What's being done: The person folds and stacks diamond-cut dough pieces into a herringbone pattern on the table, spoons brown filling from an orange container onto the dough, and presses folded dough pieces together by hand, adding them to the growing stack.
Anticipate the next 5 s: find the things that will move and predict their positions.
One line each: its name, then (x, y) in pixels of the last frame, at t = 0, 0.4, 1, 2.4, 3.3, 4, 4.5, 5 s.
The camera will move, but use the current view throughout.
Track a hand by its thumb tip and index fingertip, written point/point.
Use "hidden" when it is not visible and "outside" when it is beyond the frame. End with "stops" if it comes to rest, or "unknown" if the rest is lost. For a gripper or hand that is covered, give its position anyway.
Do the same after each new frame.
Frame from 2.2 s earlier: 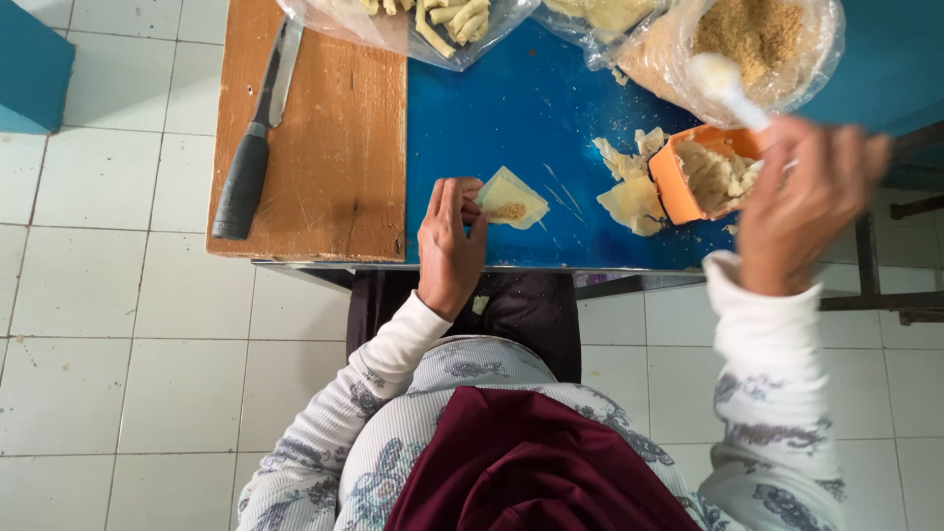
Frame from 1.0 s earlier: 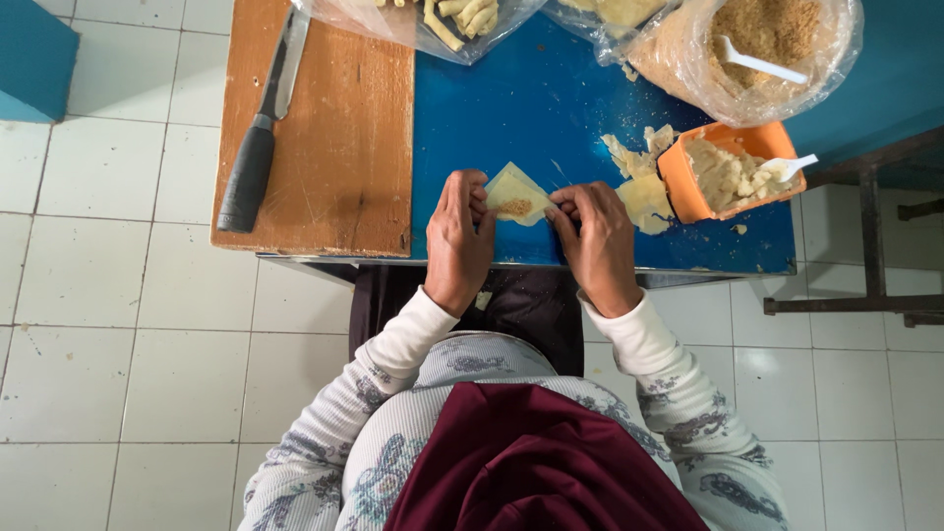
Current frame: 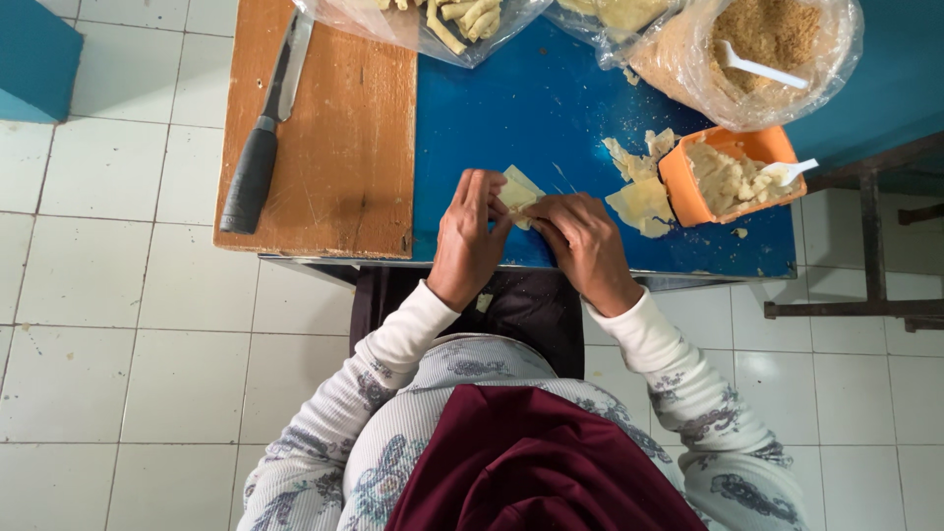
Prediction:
small dough wrapper with filling: (518, 195) (516, 189) (517, 192) (515, 188) (512, 193) (514, 174) hidden hidden
left hand: (511, 218)/(503, 184) (511, 209)/(507, 207) (513, 217)/(506, 209) (500, 199)/(497, 201) (502, 206)/(499, 188) (506, 243)/(510, 208) (506, 244)/(516, 211) (496, 224)/(491, 198)
right hand: (538, 221)/(532, 209) (532, 194)/(535, 194) (525, 212)/(526, 202) (519, 204)/(524, 196) (529, 204)/(525, 191) (526, 173)/(504, 132) outside (788, 80)/(793, 64)

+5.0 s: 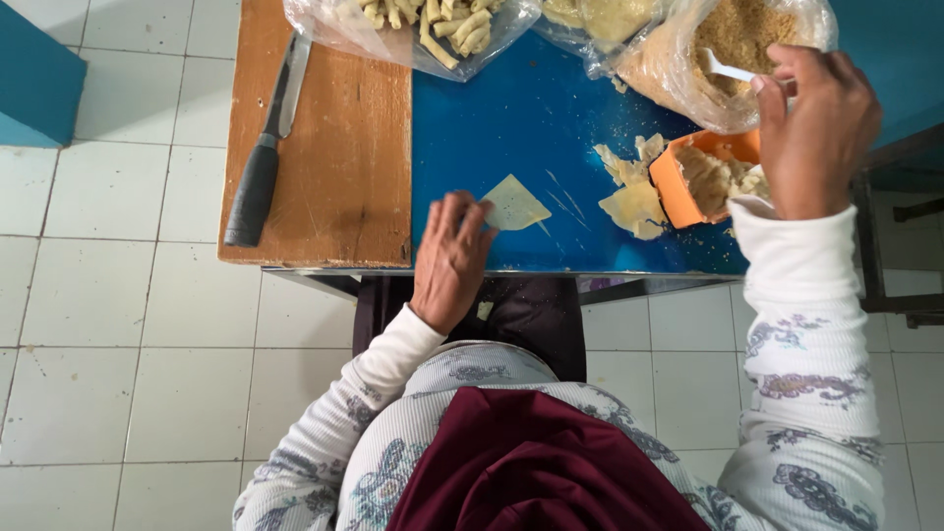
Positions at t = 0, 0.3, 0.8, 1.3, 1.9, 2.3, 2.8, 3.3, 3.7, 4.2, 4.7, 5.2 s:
white plastic spoon: (742, 75) (738, 84) (739, 92) (610, 155) (536, 212) (683, 133) (739, 87) stops
left hand: (493, 232)/(487, 206) (483, 219)/(470, 205) (485, 213)/(480, 206) (475, 207)/(471, 188) (481, 208)/(474, 174) (478, 208)/(473, 172) (485, 208)/(481, 174) (486, 209)/(481, 172) (484, 210)/(479, 173) (484, 210)/(481, 173) (490, 208)/(491, 171) (511, 238)/(506, 206)
right hand: (772, 83)/(775, 69) (766, 101)/(764, 92) (768, 113)/(765, 103) (649, 176)/(641, 167) (574, 216)/(567, 208) (729, 164)/(717, 155) (597, 188)/(593, 175) (546, 218)/(553, 210) (545, 216)/(544, 208) (543, 213)/(551, 206) (538, 209)/(532, 198) (530, 217)/(522, 207)

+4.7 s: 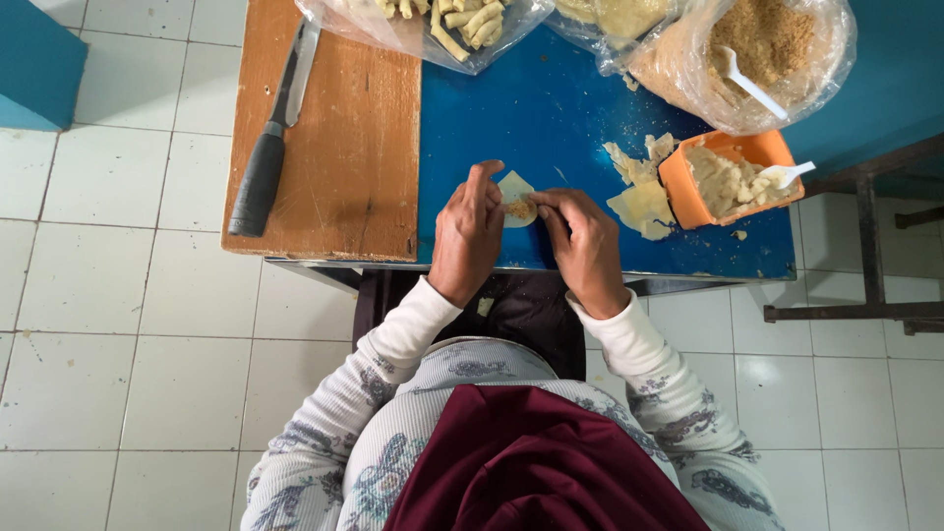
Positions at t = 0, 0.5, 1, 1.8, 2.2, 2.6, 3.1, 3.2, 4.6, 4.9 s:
small dough wrapper with filling: (516, 201) (515, 195) (516, 193) (514, 190) (513, 190) (512, 187) (516, 177) (511, 176) (531, 201) (538, 209)
left hand: (496, 204)/(498, 167) (515, 235)/(512, 203) (503, 196)/(504, 195) (504, 194)/(502, 191) (502, 191)/(504, 184) (506, 194)/(503, 184) (501, 176)/(504, 172) (494, 176)/(500, 161) (532, 208)/(532, 201) (539, 216)/(536, 206)
right hand: (544, 206)/(538, 195) (535, 215)/(528, 204) (530, 200)/(526, 193) (519, 200)/(527, 192) (519, 201)/(525, 189) (525, 197)/(528, 186) (537, 193)/(525, 170) (538, 192)/(525, 167) (685, 193)/(698, 181) (679, 200)/(696, 189)

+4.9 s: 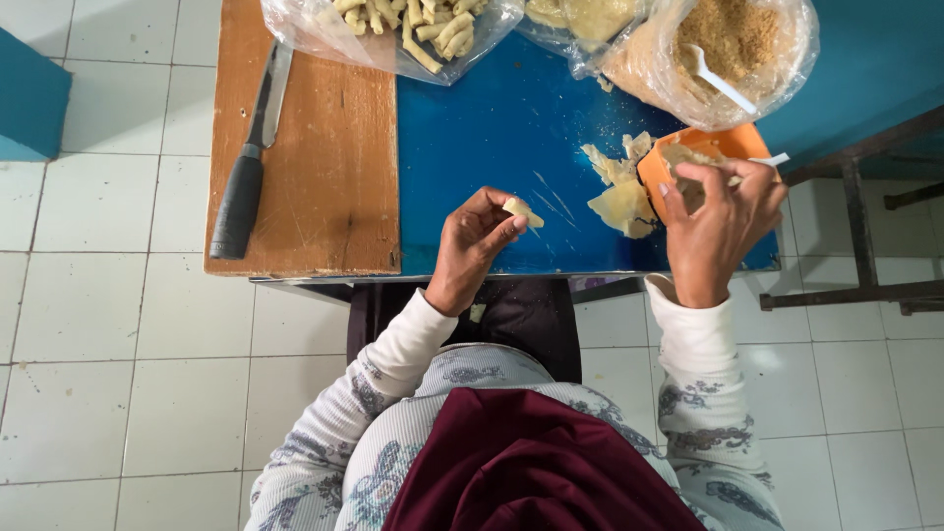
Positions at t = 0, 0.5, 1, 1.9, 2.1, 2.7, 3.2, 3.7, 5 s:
small dough wrapper with filling: (522, 212) (529, 215) (526, 220) (516, 219) (503, 136) hidden hidden hidden hidden
left hand: (524, 220)/(521, 210) (529, 224)/(524, 214) (526, 231)/(522, 218) (509, 228)/(504, 217) (497, 217)/(483, 208) (503, 215)/(488, 211) (498, 214)/(488, 209) (497, 215)/(489, 208) (504, 233)/(494, 222)
right hand: (662, 196)/(678, 184) (633, 199)/(657, 184) (534, 240)/(539, 212) (527, 223)/(538, 200) (504, 126)/(519, 101) (636, 151)/(631, 115) (564, 37)/(559, 13) outside unknown

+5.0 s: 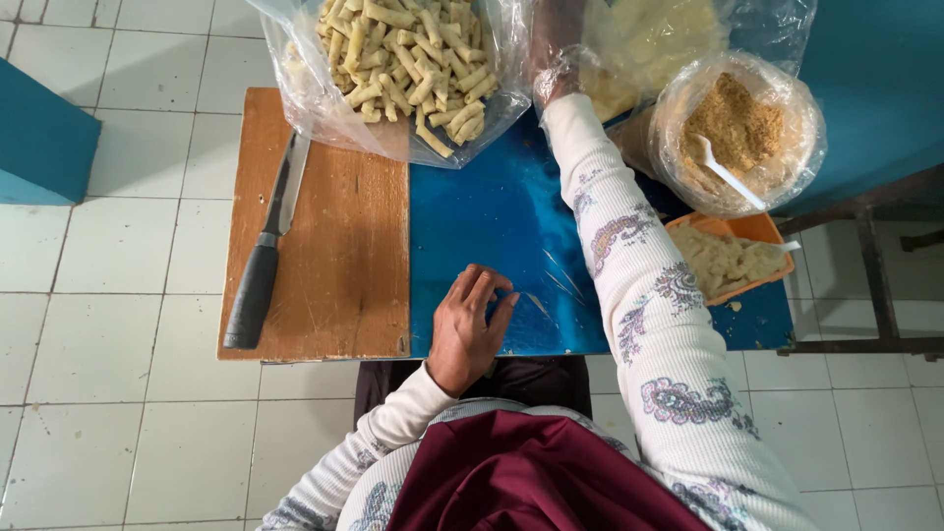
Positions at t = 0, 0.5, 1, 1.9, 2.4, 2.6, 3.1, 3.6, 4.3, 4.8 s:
clear plastic bag of dough wrappers: hidden hidden (633, 51) (596, 94) (625, 50) (628, 38) (600, 79) stops
stack of dough wrappers: hidden hidden (589, 30) (530, 233) (488, 243) (489, 241) (490, 245) (498, 265) (491, 275) (495, 266)
thin dough wrapper: hidden hidden hidden hidden hidden hidden hidden (501, 259) (559, 190) (529, 196)
left hand: (514, 297)/(504, 288) (515, 298)/(505, 289) (513, 293)/(505, 284) (507, 241)/(520, 224) (457, 245)/(475, 235) (451, 241)/(476, 228) (449, 236)/(481, 228) (479, 261)/(495, 238) (487, 275)/(473, 254) (489, 264)/(475, 250)

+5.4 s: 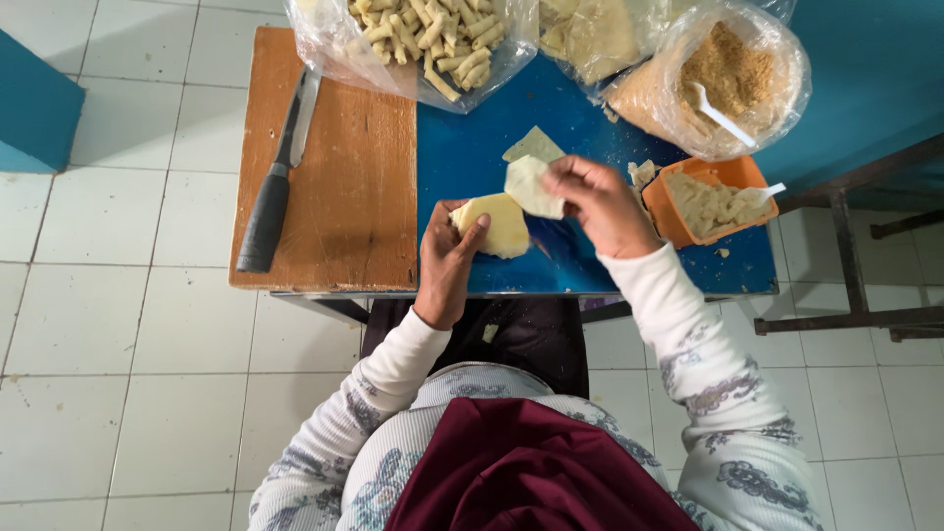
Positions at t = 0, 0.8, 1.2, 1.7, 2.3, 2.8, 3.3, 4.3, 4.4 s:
thin dough wrapper: (534, 187) (536, 156) (535, 159) (535, 159) (535, 159) hidden hidden hidden hidden
thin dough wrapper: hidden hidden hidden (524, 213) (564, 152) (539, 158) (538, 163) hidden hidden
left hand: (484, 219)/(476, 210) (451, 209)/(471, 211) (463, 202)/(482, 208) (511, 220)/(492, 211) (497, 222)/(482, 217) (478, 228)/(474, 213) (464, 207)/(491, 204) (467, 222)/(478, 216) (462, 221)/(477, 217)
right hand: (553, 178)/(547, 177) (540, 177)/(539, 170) (507, 232)/(511, 211) (536, 209)/(526, 209) (572, 141)/(568, 137) (541, 182)/(535, 173) (510, 246)/(515, 218) (558, 159)/(554, 153) (547, 175)/(543, 168)

